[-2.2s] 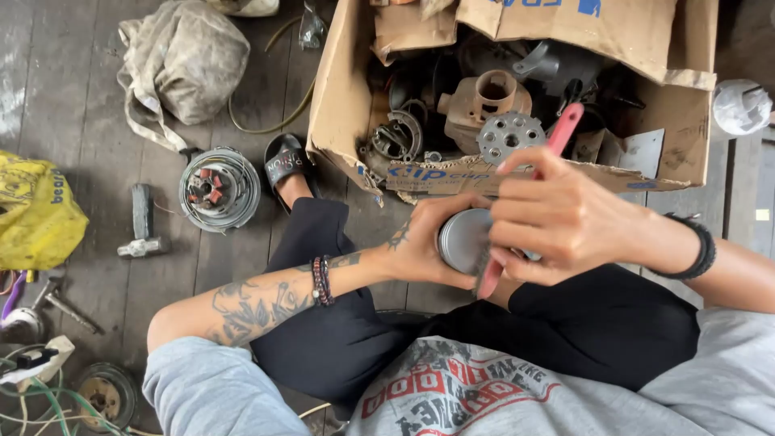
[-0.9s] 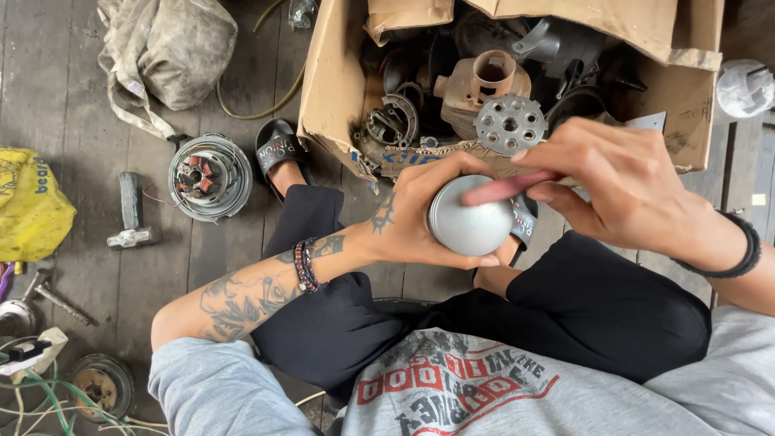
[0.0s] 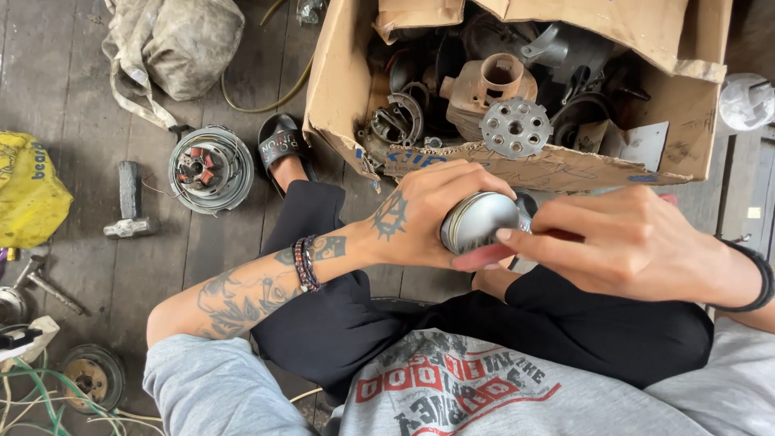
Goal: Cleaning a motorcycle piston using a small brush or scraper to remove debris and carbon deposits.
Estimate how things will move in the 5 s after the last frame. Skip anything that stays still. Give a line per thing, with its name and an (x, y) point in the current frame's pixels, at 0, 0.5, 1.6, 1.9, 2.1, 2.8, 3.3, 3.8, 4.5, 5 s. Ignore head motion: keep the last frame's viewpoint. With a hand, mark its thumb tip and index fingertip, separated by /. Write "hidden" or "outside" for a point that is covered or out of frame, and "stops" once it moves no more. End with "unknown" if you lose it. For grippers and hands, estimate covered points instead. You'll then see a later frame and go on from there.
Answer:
red-handled wire brush: (503, 251) (530, 209) (511, 239) (523, 209) (506, 255) (514, 247) (518, 249) (508, 257) (541, 222) (535, 225)
left hand: (503, 251)/(509, 199) (500, 258)/(507, 201) (495, 267)/(511, 206) (488, 264)/(501, 200) (499, 260)/(516, 210) (496, 266)/(505, 198) (488, 263)/(507, 195) (482, 262)/(506, 199) (498, 255)/(504, 189) (492, 239)/(499, 186)
right hand: (546, 237)/(514, 233) (561, 201)/(538, 190) (551, 231)/(531, 221) (564, 202)/(548, 199) (552, 250)/(529, 244) (555, 244)/(536, 230) (564, 238)/(538, 231) (552, 248)/(528, 241) (584, 221)/(563, 209) (583, 222)/(558, 210)

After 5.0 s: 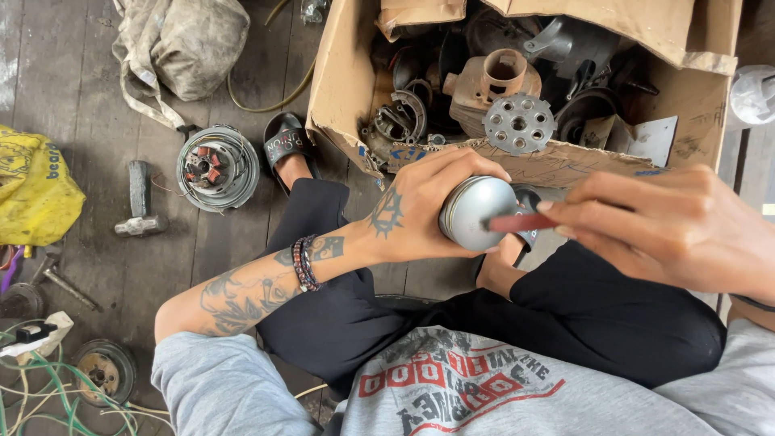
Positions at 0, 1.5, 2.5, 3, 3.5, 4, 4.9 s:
silver motorcycle piston: (478, 213) (482, 237) (478, 228) (477, 227) (476, 220) (474, 224) (473, 202)
red-handled wire brush: (536, 222) (544, 224) (499, 248) (506, 234) (506, 243) (533, 203) (495, 242)
left hand: (493, 236)/(499, 183) (489, 266)/(507, 207) (486, 256)/(501, 204) (485, 257)/(504, 200) (488, 258)/(499, 198) (492, 264)/(501, 191) (489, 236)/(493, 173)
right hand: (585, 218)/(559, 206) (566, 239)/(518, 232) (554, 238)/(515, 231) (551, 231)/(526, 222) (554, 242)/(527, 227) (560, 212)/(557, 193) (526, 242)/(513, 226)

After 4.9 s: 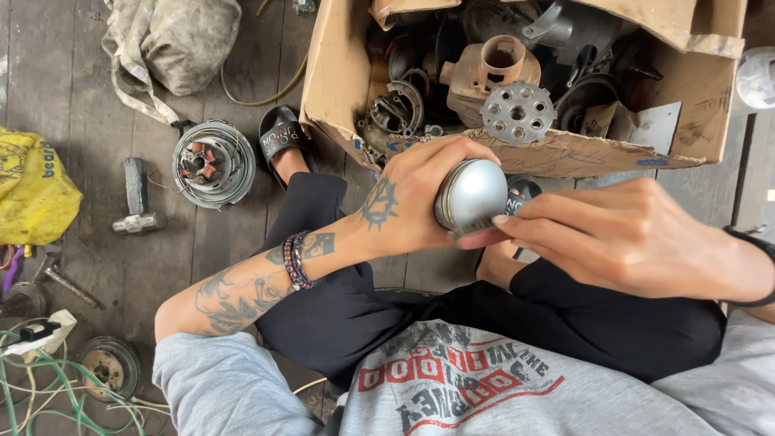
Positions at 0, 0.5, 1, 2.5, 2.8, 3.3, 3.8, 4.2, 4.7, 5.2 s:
silver motorcycle piston: (471, 195) (464, 191) (475, 204) (470, 207) (460, 197) (476, 215) (469, 203) (476, 204) (475, 218) (468, 218)
red-handled wire brush: (494, 236) (531, 193) (496, 245) (535, 184) (530, 202) (518, 190) (532, 198) (491, 239) (524, 202) (542, 209)
left hand: (488, 230)/(490, 165) (490, 222)/(489, 150) (495, 214)/(497, 168) (497, 218)/(494, 149) (492, 213)/(477, 123) (496, 219)/(506, 167) (492, 210)/(499, 159) (497, 223)/(505, 168) (505, 227)/(508, 177) (494, 239)/(501, 177)
right hand: (526, 235)/(513, 219) (567, 196)/(557, 187) (539, 239)/(515, 226) (565, 179)/(551, 170) (565, 193)/(549, 188) (553, 185)/(538, 177) (578, 192)/(560, 187) (540, 229)/(507, 217) (570, 194)/(548, 189) (577, 203)/(559, 193)

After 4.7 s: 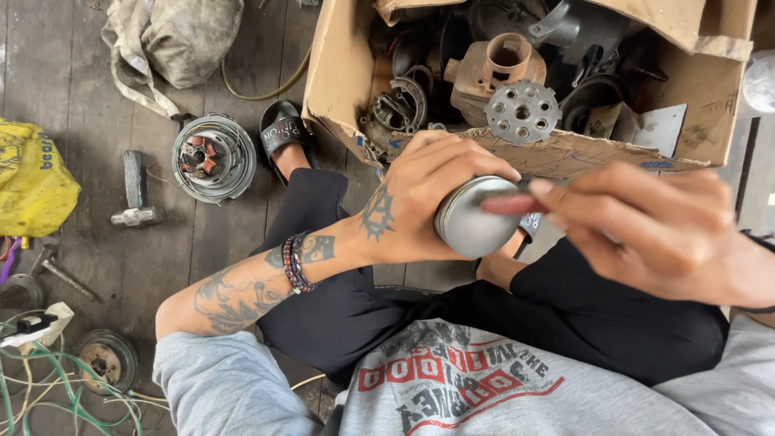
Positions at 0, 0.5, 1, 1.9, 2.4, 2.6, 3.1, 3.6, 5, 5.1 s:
silver motorcycle piston: (477, 218) (471, 219) (465, 222) (472, 199) (470, 200) (476, 217) (481, 226) (469, 203) (474, 226) (473, 223)
red-handled wire brush: (527, 203) (545, 210) (548, 194) (483, 255) (517, 240) (526, 207) (531, 188) (492, 252) (596, 177) (579, 203)
left hand: (507, 228)/(512, 178) (496, 240)/(505, 178) (500, 252)/(498, 177) (485, 214)/(497, 162) (490, 229)/(498, 162) (502, 231)/(508, 178) (495, 251)/(503, 177) (481, 222)/(496, 170) (498, 269)/(511, 195) (492, 265)/(510, 192)
right hand: (573, 196)/(551, 191) (580, 205)/(563, 195) (580, 186)/(571, 178) (533, 248)/(502, 234) (548, 238)/(529, 219) (551, 205)/(555, 201) (560, 179)/(557, 178) (525, 244)/(513, 241) (586, 186)/(573, 202) (585, 240)/(551, 237)

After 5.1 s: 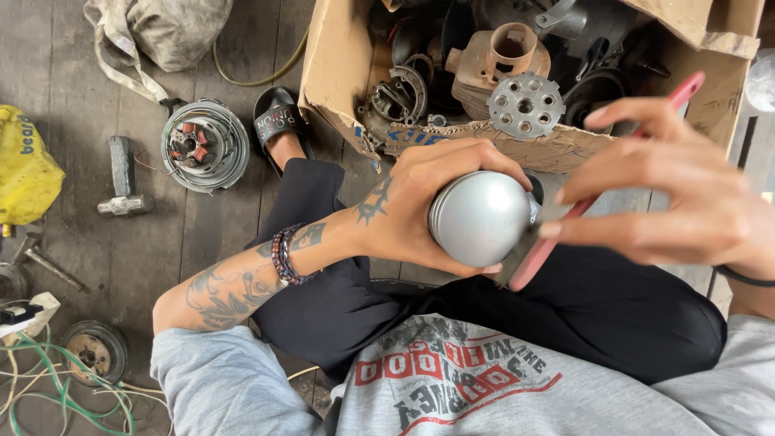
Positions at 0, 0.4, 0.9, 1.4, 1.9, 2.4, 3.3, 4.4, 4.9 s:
silver motorcycle piston: (478, 218) (480, 218) (485, 213) (484, 212) (454, 200) (449, 198) (433, 158) (449, 167) (450, 171)
red-handled wire brush: (587, 200) (596, 190) (526, 216) (563, 155) (491, 242) (516, 200) (495, 207) (565, 154) (598, 167)
left hand: (496, 261)/(517, 187) (501, 261)/(517, 186) (503, 233)/(513, 185) (493, 250)/(500, 176) (458, 181)/(492, 161) (452, 162)/(492, 164) (415, 104)/(465, 117) (443, 170)/(462, 128) (445, 174)/(465, 137)
right hand: (593, 237)/(557, 233) (569, 215)/(561, 220) (560, 200)/(525, 207) (582, 148)/(591, 134) (515, 229)/(506, 224) (532, 186)/(533, 188) (511, 200)/(508, 188) (581, 158)/(583, 132) (621, 170)/(630, 127)

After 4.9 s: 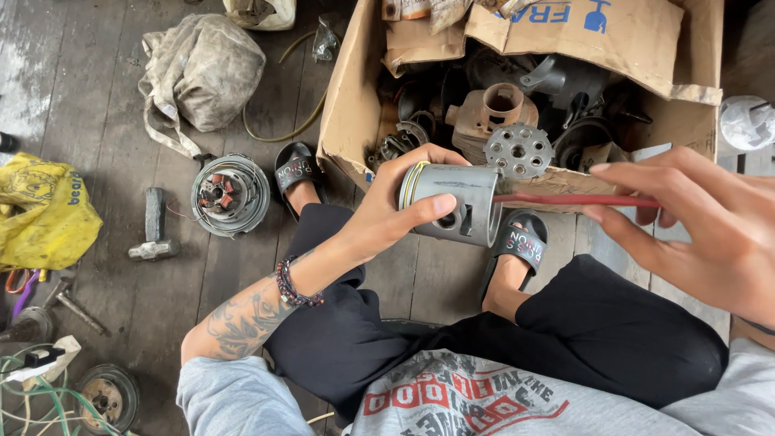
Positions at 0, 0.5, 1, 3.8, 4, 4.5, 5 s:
silver motorcycle piston: (452, 203) (463, 218) (462, 232) (509, 184) (493, 181) (464, 180) (384, 273)
red-handled wire brush: (581, 200) (621, 222) (622, 259) hidden (627, 67) (519, 103) (435, 243)
left hand: (447, 206)/(464, 175) (459, 222)/(475, 190) (455, 215)/(477, 209) (500, 171)/(511, 181) (498, 195)/(499, 173) (470, 242)/(469, 127) (409, 337)/(394, 219)
right hand: (602, 202)/(604, 165) (638, 230)/(649, 216) (653, 275)/(691, 276) unknown

